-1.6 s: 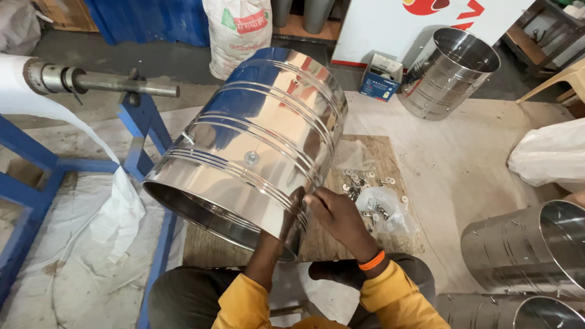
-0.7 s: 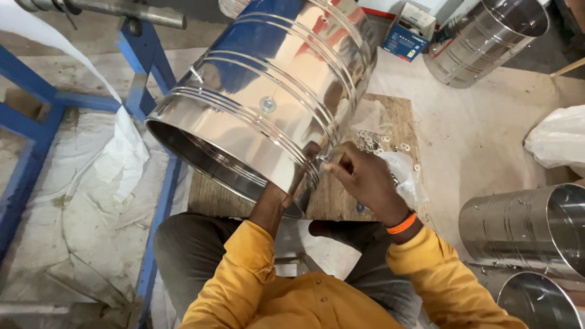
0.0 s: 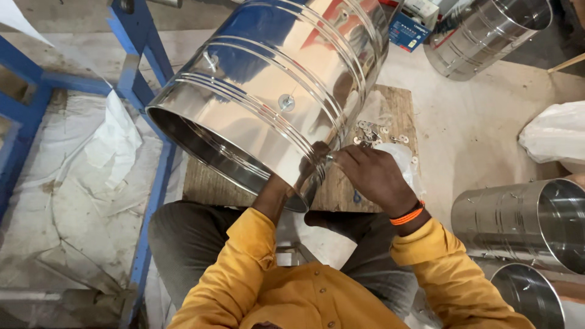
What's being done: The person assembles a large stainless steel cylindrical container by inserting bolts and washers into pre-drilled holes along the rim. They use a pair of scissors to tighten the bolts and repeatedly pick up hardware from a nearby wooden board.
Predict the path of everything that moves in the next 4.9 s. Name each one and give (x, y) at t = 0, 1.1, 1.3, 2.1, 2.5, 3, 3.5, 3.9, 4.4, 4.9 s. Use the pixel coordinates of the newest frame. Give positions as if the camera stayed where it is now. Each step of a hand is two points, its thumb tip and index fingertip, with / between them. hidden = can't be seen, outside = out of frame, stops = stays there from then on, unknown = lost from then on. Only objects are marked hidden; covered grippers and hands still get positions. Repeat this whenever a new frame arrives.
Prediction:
large stainless steel cylinder: (274, 91) (270, 92) (269, 93) (270, 83) (294, 84) (282, 85) (284, 94) (270, 101) stops
small steel lug bolt: (331, 157) (327, 157) (327, 157) (249, 65) stops
small steel lug bolt: hidden hidden hidden hidden hidden hidden hidden (390, 175) (406, 174) hidden
left hand: (319, 150)/(327, 147) (319, 152)/(325, 148) (319, 152)/(325, 146) (303, 198)/(292, 184) (293, 176)/(289, 163) (277, 172)/(268, 158) (297, 192)/(290, 190) (285, 205)/(275, 205) (287, 208)/(274, 205) (277, 213)/(263, 207)
right hand: (340, 165)/(338, 155) (334, 165)/(334, 153) (327, 161)/(339, 160) (353, 168)/(344, 170) (390, 210)/(386, 208) (409, 204)/(405, 200) (409, 191)/(410, 186) (390, 180)/(391, 173) (407, 175)/(408, 171) (451, 166)/(452, 168)

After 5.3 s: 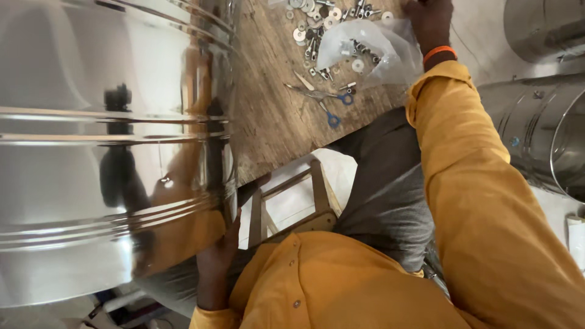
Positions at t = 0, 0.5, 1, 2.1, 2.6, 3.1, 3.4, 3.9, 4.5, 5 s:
large stainless steel cylinder: (110, 137) (103, 126) (132, 160) stops
small steel lug bolt: hidden hidden (297, 182) (299, 182) (300, 192) (307, 183) (330, 160) (410, 122) (405, 124) (403, 123)
round flat washer: hidden hidden (284, 188) (292, 188) (292, 191) (303, 185) (324, 160) (410, 122) (405, 124) (403, 123)
left hand: (236, 214)/(226, 216) (249, 203)/(242, 207) (277, 190)/(276, 190) (287, 189)/(285, 189) (293, 187)/(289, 186) (301, 188)/(300, 184) (316, 165)/(317, 158) (349, 105)/(349, 95) (345, 90)/(344, 88) (340, 103)/(339, 91)
right hand: (409, 5)/outside (378, 71)/(374, 75) (301, 183)/(288, 172) (307, 182)/(304, 177) (302, 196)/(305, 189) (311, 180)/(307, 177) (341, 155)/(337, 151) (419, 124)/(416, 122) (414, 124)/(409, 121) (413, 123)/(409, 124)

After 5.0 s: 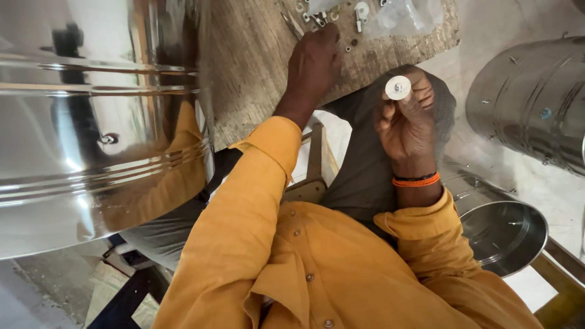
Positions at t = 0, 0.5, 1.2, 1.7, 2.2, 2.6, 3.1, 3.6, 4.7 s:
large stainless steel cylinder: (101, 114) (101, 114) (101, 114) (101, 114) (14, 94) (0, 110) outside outside (30, 35)
small steel lug bolt: (398, 88) (397, 86) (339, 95) (94, 76) (31, 104) (16, 115) (29, 112) (37, 128) (71, 131)
round flat washer: (398, 88) (397, 86) (339, 95) (104, 75) (25, 106) (10, 117) (23, 115) (34, 130) (68, 132)
left hand: (335, 53)/(335, 37) (348, 55)/(350, 41) (317, 146)/(314, 138) (165, 180)/(166, 172) (93, 119)/(70, 106) (81, 121)/(76, 108) (68, 94)/(70, 69) (95, 104)/(98, 83) (126, 98)/(123, 73)
right hand: (409, 89)/(405, 90) (405, 90)/(402, 91) (349, 95)/(348, 87) (114, 70)/(112, 64) (51, 109)/(16, 95) (33, 118)/(2, 107) (41, 118)/(13, 101) (54, 130)/(21, 113) (78, 138)/(65, 122)

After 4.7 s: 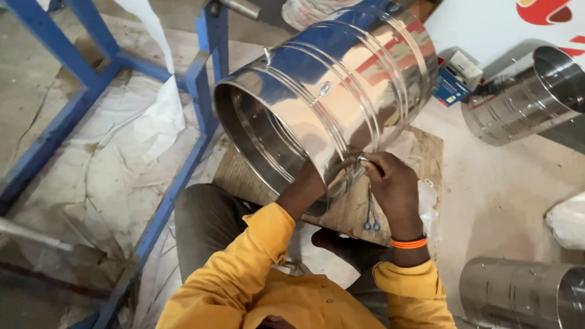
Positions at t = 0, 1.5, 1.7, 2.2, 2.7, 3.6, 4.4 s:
left hand: (350, 159)/(354, 150) (359, 166)/(357, 154) (359, 165)/(357, 148) (358, 167)/(353, 146) (358, 165)/(355, 144) (361, 168)/(357, 152) (365, 170)/(367, 161)

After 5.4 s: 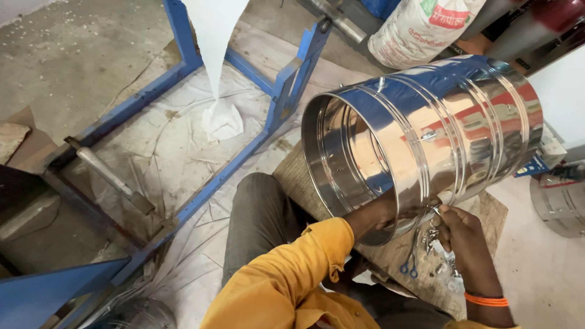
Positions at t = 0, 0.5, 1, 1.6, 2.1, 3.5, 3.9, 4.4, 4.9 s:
large stainless steel cylinder: (420, 144) (423, 144) (419, 144) (421, 143) (415, 134) (433, 155) (434, 152) (423, 153) (427, 153)
blue-handled scissors: (411, 254) (411, 254) (411, 254) (411, 254) (411, 254) (411, 254) (416, 235) (409, 242) (449, 274)
small steel lug bolt: (436, 209) (436, 211) (432, 208) (433, 210) (434, 198) (532, 162) stops
round flat washer: (433, 207) (433, 208) (430, 207) (431, 208) (433, 196) (526, 161) stops
left hand: (430, 200)/(432, 192) (431, 197)/(435, 191) (430, 193)/(432, 196) (430, 199)/(434, 196) (402, 193)/(409, 198) (412, 234)/(411, 228) (407, 218)/(409, 211) (405, 225)/(405, 221) (417, 230)/(416, 224)
right hand: (441, 208)/(434, 220) (440, 218)/(446, 211) (439, 204)/(434, 223) (436, 208)/(432, 227) (427, 202)/(433, 209) (463, 290)/(466, 288) (438, 262)/(452, 258) (431, 260)/(445, 255) (500, 293)/(503, 280)

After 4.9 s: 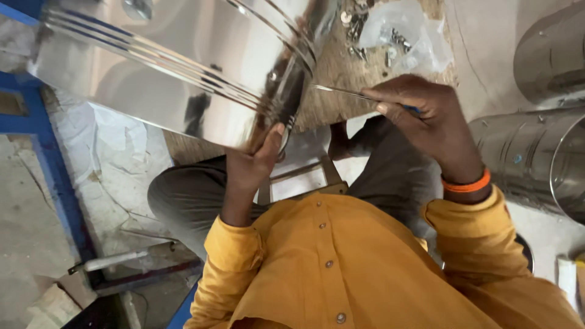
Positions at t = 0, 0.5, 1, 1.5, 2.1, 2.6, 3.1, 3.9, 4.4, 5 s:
large stainless steel cylinder: (187, 59) (178, 63) (164, 65) (169, 54) (161, 58) (163, 60) (154, 58) (153, 57) (156, 58) (159, 55)
blue-handled scissors: (375, 99) (323, 74) (284, 64) (329, 49) (287, 58) (281, 46) (275, 33) (279, 36) (304, 47) (320, 49)
left hand: (278, 128)/(275, 122) (277, 122)/(271, 106) (291, 121)/(285, 110) (289, 112)/(273, 86) (279, 116)/(247, 80) (291, 112)/(283, 102) (270, 107)/(234, 68) (274, 101)/(246, 69) (275, 102)/(247, 65) (277, 108)/(257, 70)
right hand: (380, 105)/(370, 90) (349, 90)/(327, 80) (312, 89)/(313, 80) (328, 54)/(321, 47) (318, 85)/(297, 57) (271, 49)/(260, 38) (249, 21)/(257, 19) (311, 59)/(315, 57) (308, 86)/(298, 38) (300, 49)/(296, 56)

